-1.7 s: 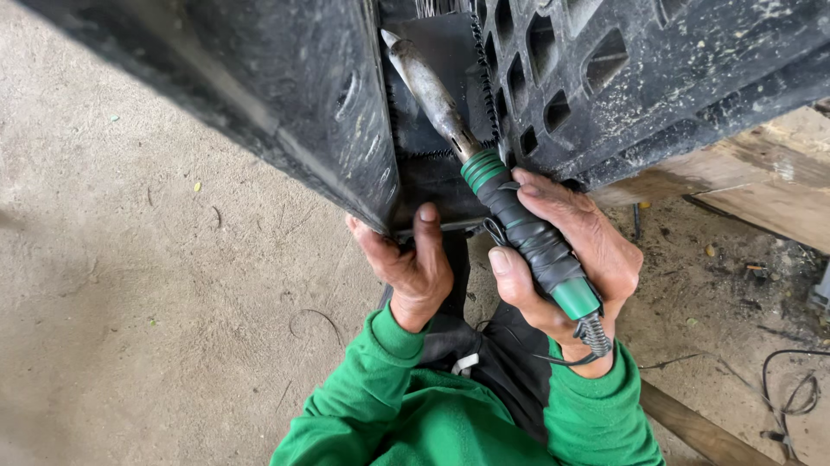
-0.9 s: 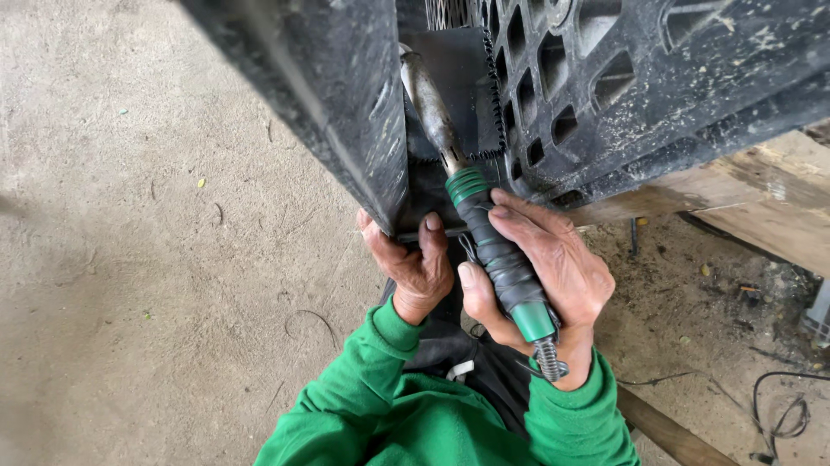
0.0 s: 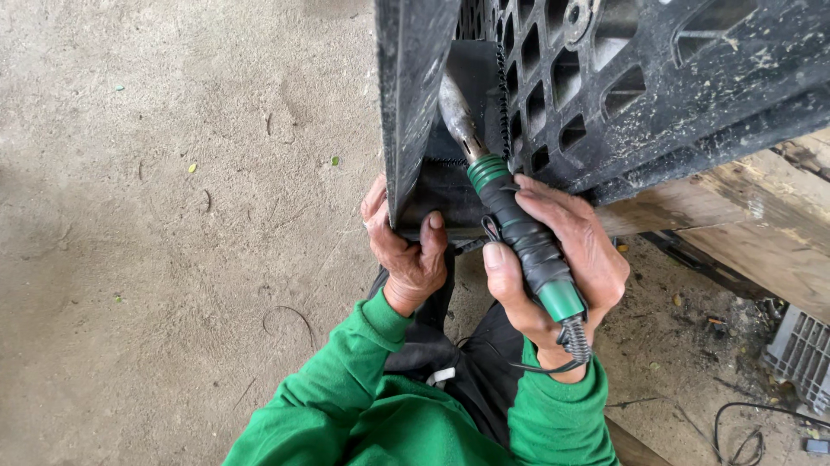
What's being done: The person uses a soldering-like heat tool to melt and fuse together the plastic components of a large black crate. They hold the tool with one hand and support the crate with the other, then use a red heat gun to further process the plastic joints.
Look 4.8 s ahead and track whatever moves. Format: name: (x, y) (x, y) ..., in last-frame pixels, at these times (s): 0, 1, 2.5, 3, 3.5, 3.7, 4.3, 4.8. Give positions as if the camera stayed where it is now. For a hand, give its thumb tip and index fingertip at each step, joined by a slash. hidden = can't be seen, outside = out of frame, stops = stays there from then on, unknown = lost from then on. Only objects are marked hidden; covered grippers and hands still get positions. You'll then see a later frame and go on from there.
green-handled soldering iron: (501, 197) (496, 208) (505, 212) (500, 210) (497, 209) (496, 212) (515, 217) (511, 211)
right hand: (495, 242)/(529, 194) (492, 253)/(526, 210) (505, 258)/(541, 209) (499, 257)/(535, 206) (494, 260)/(531, 209) (489, 256)/(527, 215) (524, 271)/(556, 227) (512, 258)/(551, 212)

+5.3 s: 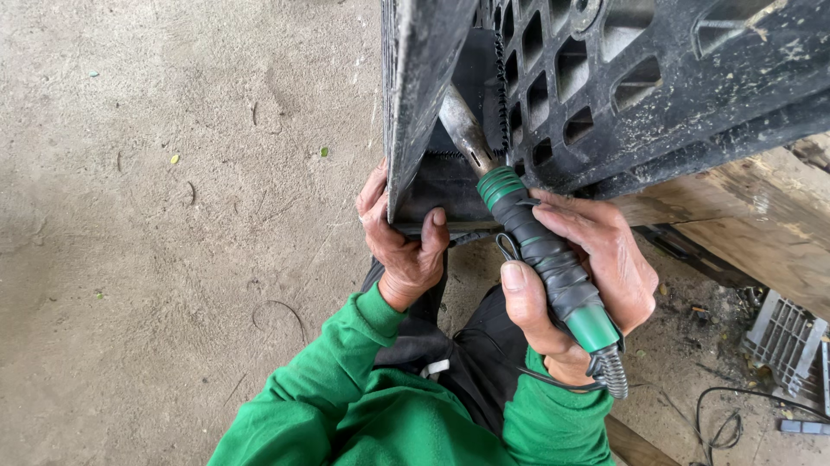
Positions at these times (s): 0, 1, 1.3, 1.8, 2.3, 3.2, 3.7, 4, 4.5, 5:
green-handled soldering iron: (512, 208) (532, 218) (528, 215) (524, 216) (520, 216) (537, 224) (530, 220) (526, 221) stops
right hand: (512, 255)/(552, 204) (549, 272)/(572, 227) (541, 272)/(571, 224) (526, 269)/(564, 221) (522, 268)/(560, 220) (561, 283)/(577, 239) (546, 274)/(574, 225) (535, 278)/(565, 230) (519, 281)/(558, 231) (531, 280)/(562, 233)

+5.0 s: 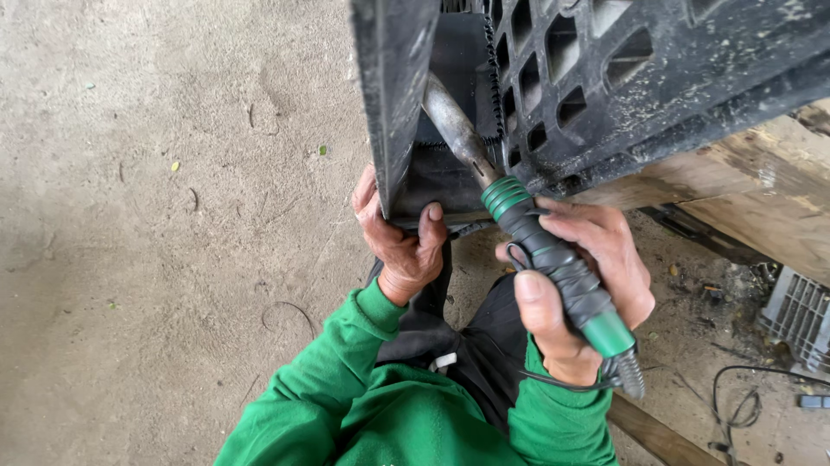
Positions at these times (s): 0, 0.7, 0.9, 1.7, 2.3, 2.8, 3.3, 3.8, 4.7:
green-handled soldering iron: (516, 215) (544, 213) (537, 215) (526, 219) (517, 224) (542, 218) (537, 217) (525, 222) (519, 226)
right hand: (528, 271)/(558, 220) (578, 273)/(582, 227) (569, 274)/(582, 225) (537, 279)/(568, 226) (517, 278)/(556, 226) (575, 280)/(589, 235) (562, 276)/(580, 227) (529, 279)/(564, 227) (523, 282)/(556, 233)

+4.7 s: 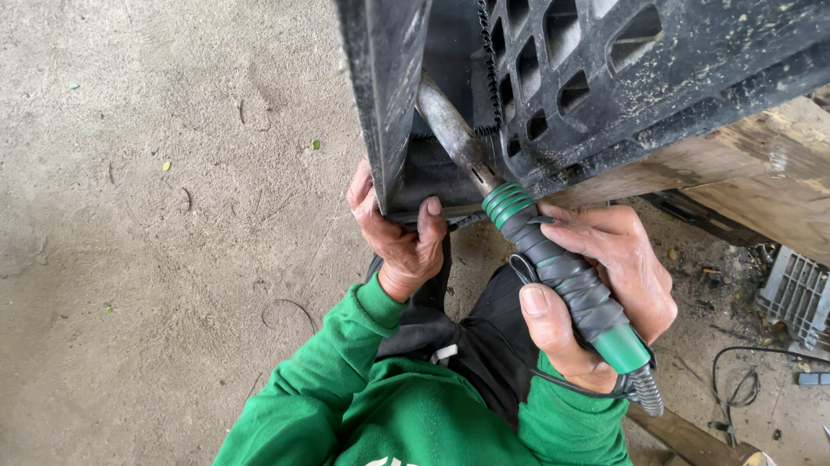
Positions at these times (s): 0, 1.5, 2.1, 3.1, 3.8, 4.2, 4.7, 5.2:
green-handled soldering iron: (520, 223) (483, 247) (522, 284) (566, 315) outside outside outside outside
left hand: (435, 199)/(387, 174) (432, 250)/(473, 268) (488, 324)/(520, 305) (550, 379)/(561, 345) outside unknown
right hand: (526, 282)/(560, 227) (449, 301)/(474, 259) (483, 357)/(496, 343) (571, 391)/(552, 311) outside outside outside outside

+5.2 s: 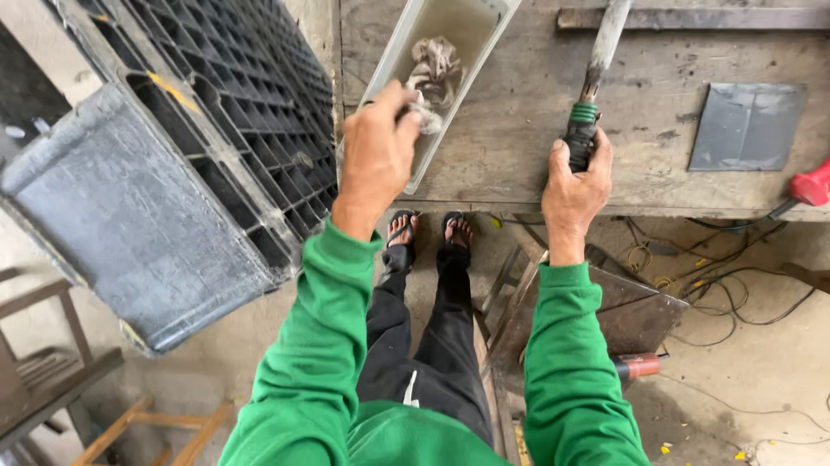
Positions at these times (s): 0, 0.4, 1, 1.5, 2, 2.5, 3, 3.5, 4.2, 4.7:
green-handled soldering iron: (586, 111) (578, 125) (597, 113) (591, 111) (584, 110) (606, 100) (631, 102) stops
wet gray rag: (421, 116) (424, 117) (427, 118) (429, 104) (403, 147) (425, 118) (390, 266) hidden hidden hidden
wet gray rag: (437, 65) (447, 68) (406, 59) (454, 43) stops
left hand: (409, 113)/(408, 96) (440, 58)/(448, 51) (409, 57)/(415, 37) (441, 124)/(415, 106) (403, 122)/(407, 115) (400, 88)/(426, 108) (392, 270)/(379, 243) (359, 205)/(356, 207) (360, 204)/(357, 199) (352, 244)/(353, 233)
right hand: (561, 144)/(593, 128) (551, 148)/(582, 131) (562, 154)/(593, 131) (560, 155)/(592, 132) (559, 157)/(594, 130) (562, 162)/(597, 136) (506, 234)/(519, 207) (389, 313)/(387, 305) (393, 334)/(393, 327) (354, 229)/(354, 228)

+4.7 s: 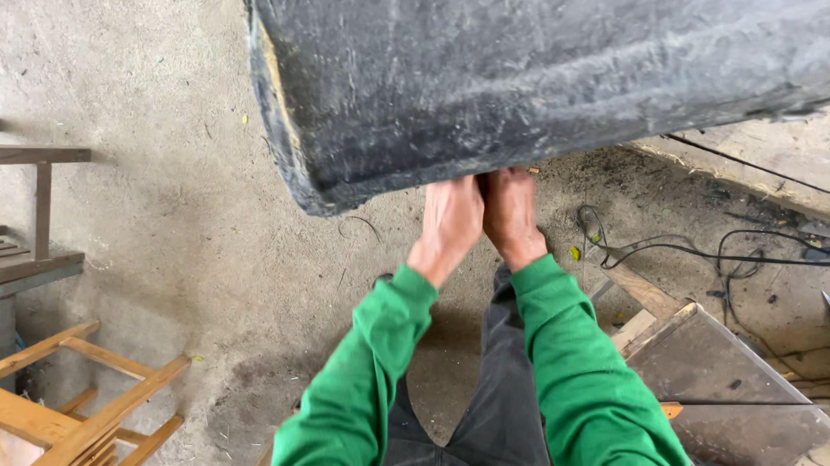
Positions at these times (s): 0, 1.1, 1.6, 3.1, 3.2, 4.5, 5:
left hand: (470, 188)/(475, 171) (443, 203)/(442, 197) (434, 195)/(430, 178) outside outside outside outside
right hand: (486, 165)/(483, 164) (447, 155)/(447, 141) (443, 160)/(444, 140) outside outside outside outside

